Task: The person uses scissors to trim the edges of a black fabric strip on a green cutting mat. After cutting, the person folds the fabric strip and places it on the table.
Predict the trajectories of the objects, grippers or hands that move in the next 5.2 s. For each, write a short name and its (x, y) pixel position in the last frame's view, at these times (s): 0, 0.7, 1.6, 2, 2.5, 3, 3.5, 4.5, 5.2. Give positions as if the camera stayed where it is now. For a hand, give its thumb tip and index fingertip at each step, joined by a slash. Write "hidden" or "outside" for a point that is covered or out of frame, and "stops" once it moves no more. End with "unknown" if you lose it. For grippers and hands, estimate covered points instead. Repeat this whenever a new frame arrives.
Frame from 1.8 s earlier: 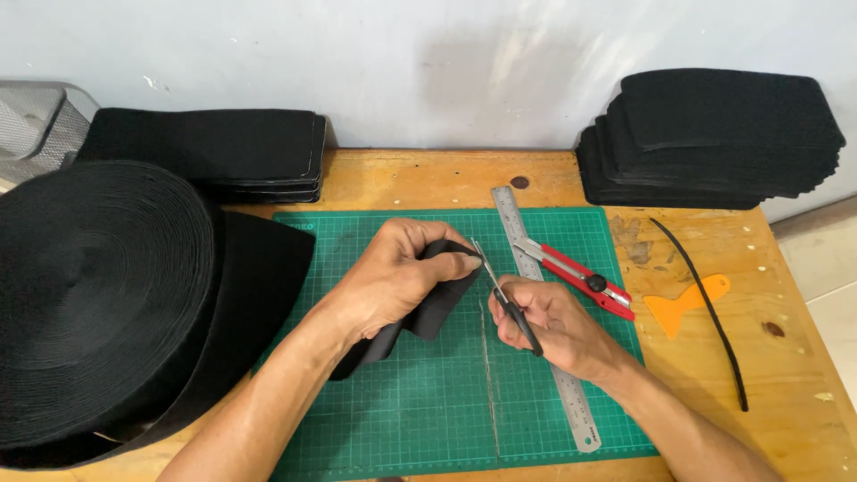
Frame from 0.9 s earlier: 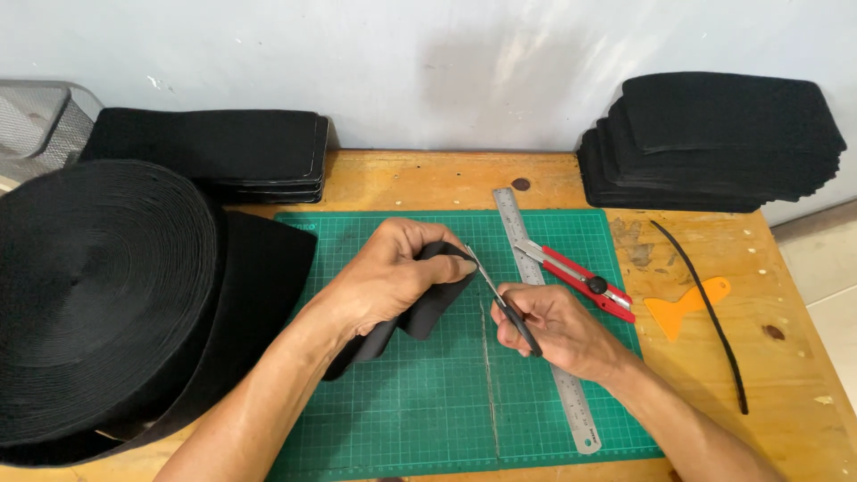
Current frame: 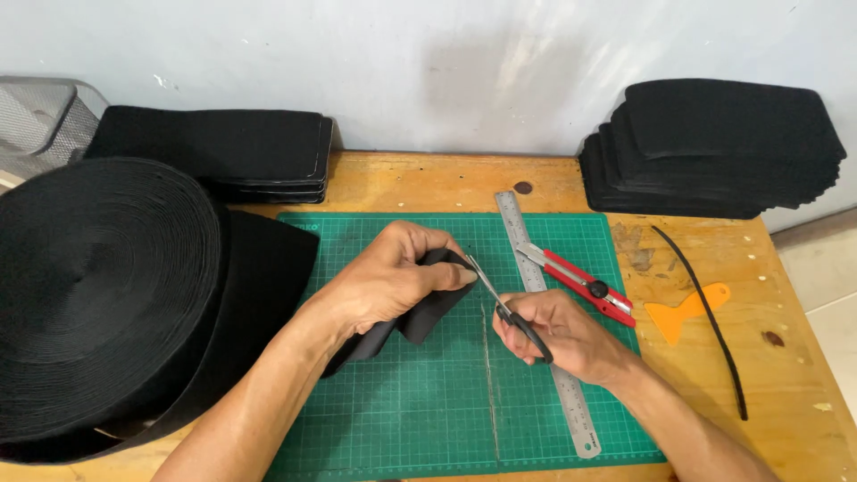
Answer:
black-handled scissors: (510, 312) (507, 313) (506, 313) (505, 313) (503, 311) (505, 313) (505, 313) (524, 290) (513, 297)
black fabric strip: (420, 316) (414, 317) (413, 316) (411, 316) (411, 316) (412, 317) (413, 317) (443, 315) (447, 318)
left hand: (465, 275)/(470, 281) (462, 280)/(463, 289) (460, 280)/(464, 288) (461, 282)/(465, 290) (457, 277)/(460, 286) (461, 279)/(464, 289) (460, 280)/(464, 288) (482, 256)/(492, 255) (482, 258)/(494, 261)
right hand: (499, 339)/(519, 357) (493, 342)/(527, 358) (493, 341)/(527, 357) (490, 342)/(523, 356) (489, 337)/(528, 353) (490, 340)/(523, 355) (487, 338)/(522, 353) (510, 314)/(517, 339) (498, 324)/(508, 348)

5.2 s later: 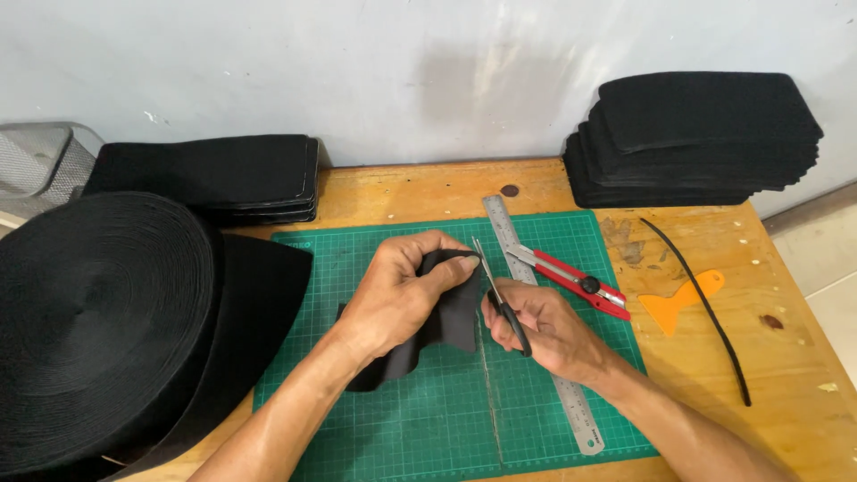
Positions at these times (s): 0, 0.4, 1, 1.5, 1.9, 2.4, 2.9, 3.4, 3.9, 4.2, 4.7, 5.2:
black fabric strip: (435, 324) (434, 326) (425, 322) (419, 323) (416, 324) (419, 323) (417, 324) (415, 321) (428, 323) (433, 327) stops
left hand: (465, 263)/(477, 265) (464, 263)/(475, 265) (459, 266)/(470, 266) (450, 268)/(464, 272) (443, 272)/(460, 274) (447, 270)/(462, 272) (448, 270)/(463, 271) (443, 270)/(458, 271) (458, 257)/(470, 256) (464, 260)/(475, 262) stops

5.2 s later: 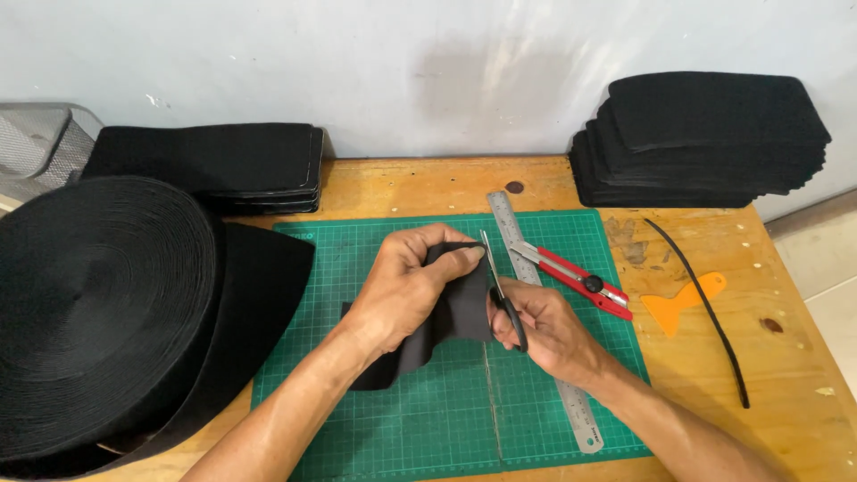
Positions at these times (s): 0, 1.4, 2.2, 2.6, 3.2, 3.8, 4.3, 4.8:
black-handled scissors: (502, 293) (502, 296) (500, 296) (501, 296) (502, 299) (501, 299) (572, 247) (523, 275)
black fabric strip: (439, 321) (432, 321) (430, 319) (430, 318) (428, 319) (425, 318) (437, 324) (442, 339)
left hand: (474, 252)/(482, 253) (466, 259)/(479, 259) (464, 259)/(475, 258) (463, 259)/(474, 259) (466, 262)/(479, 261) (461, 261)/(474, 261) (473, 262)/(483, 257) (482, 282)/(493, 269)
right hand: (487, 319)/(505, 345) (487, 319)/(502, 341) (483, 322)/(502, 346) (483, 322)/(507, 349) (485, 323)/(506, 350) (482, 326)/(504, 349) (558, 268)/(522, 259) (491, 309)/(512, 281)

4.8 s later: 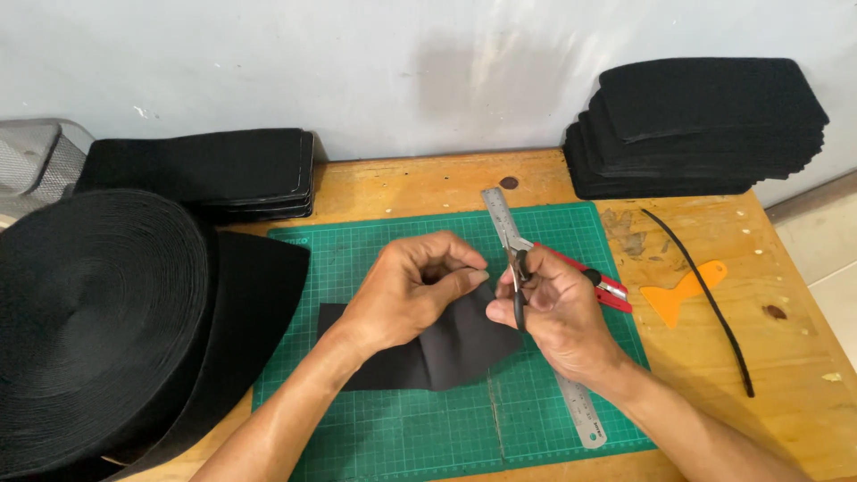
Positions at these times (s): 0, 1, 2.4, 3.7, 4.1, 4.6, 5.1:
black-handled scissors: (517, 272) (607, 201) (503, 295) (498, 296) stops
black fabric strip: (437, 340) (473, 273) (435, 343) (444, 351) (456, 359) (465, 359) (465, 360)
left hand: (474, 282)/(485, 268) (393, 274)/(392, 260) (446, 243)/(438, 217) (461, 251)/(449, 228) (468, 257)/(458, 237) (474, 255)/(456, 251) (473, 254)/(457, 250)
right hand: (486, 308)/(506, 278) (574, 223)/(602, 213) (482, 316)/(508, 336) (475, 323)/(506, 341) (467, 322)/(489, 338) (484, 325)/(469, 325) (483, 327)/(467, 325)

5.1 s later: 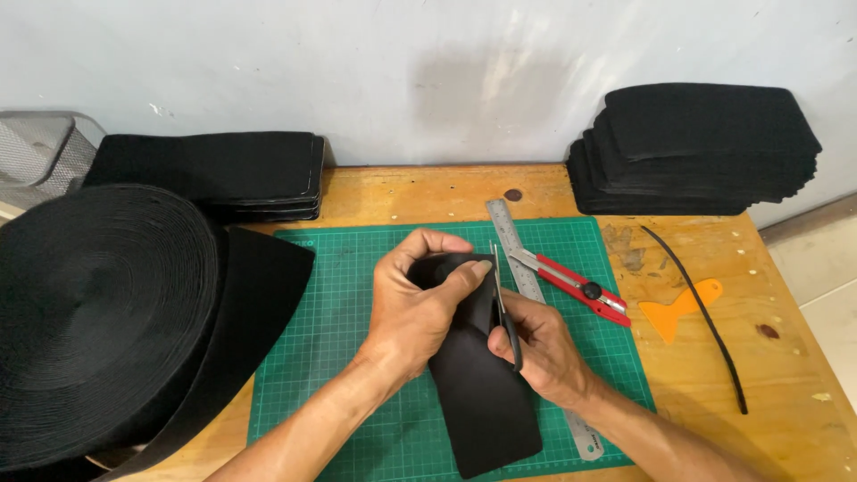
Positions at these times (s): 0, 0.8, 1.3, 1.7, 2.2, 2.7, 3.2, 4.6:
black-handled scissors: (503, 309) (504, 309) (505, 309) (502, 310) (501, 310) (493, 312) (495, 311) (487, 322)
black fabric strip: (473, 367) (473, 366) (469, 362) (465, 363) (452, 361) (428, 359) (424, 358) (400, 359)
left hand: (483, 263)/(468, 258) (485, 266)/(471, 257) (486, 261)/(472, 253) (483, 263)/(469, 254) (480, 266)/(466, 256) (470, 269)/(443, 251) (470, 272)/(438, 247) (453, 283)/(432, 255)
right hand: (492, 334)/(473, 332) (493, 336)/(471, 329) (491, 334)/(473, 333) (490, 334)/(495, 346) (490, 334)/(516, 355) (481, 335)/(498, 359) (485, 338)/(502, 355) (480, 348)/(496, 366)

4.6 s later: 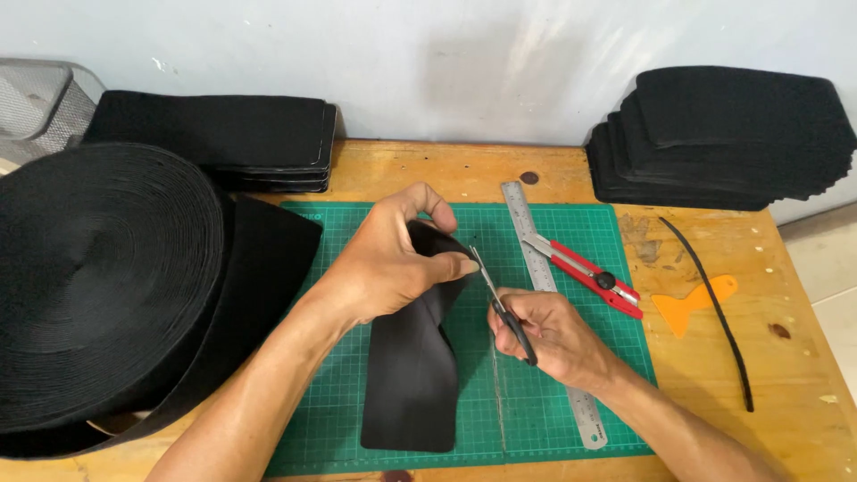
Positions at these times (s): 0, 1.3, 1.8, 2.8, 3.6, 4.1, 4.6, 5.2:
black-handled scissors: (501, 307) (557, 261) (538, 290) (522, 291) (523, 290) (530, 290) (522, 291) (521, 293)
black fabric strip: (411, 340) (415, 333) (464, 346) stops
left hand: (470, 264)/(449, 234) (465, 237)/(450, 208) (497, 245)/(469, 222) (492, 250)/(468, 226) (495, 253)/(471, 228) (489, 244)/(464, 222) stops
right hand: (492, 333)/(507, 351) (548, 280)/(548, 313) (521, 307)/(523, 319) (505, 317)/(519, 337) (501, 316)/(520, 337) (514, 315)/(526, 340) (502, 317)/(522, 336) (500, 315)/(516, 336)

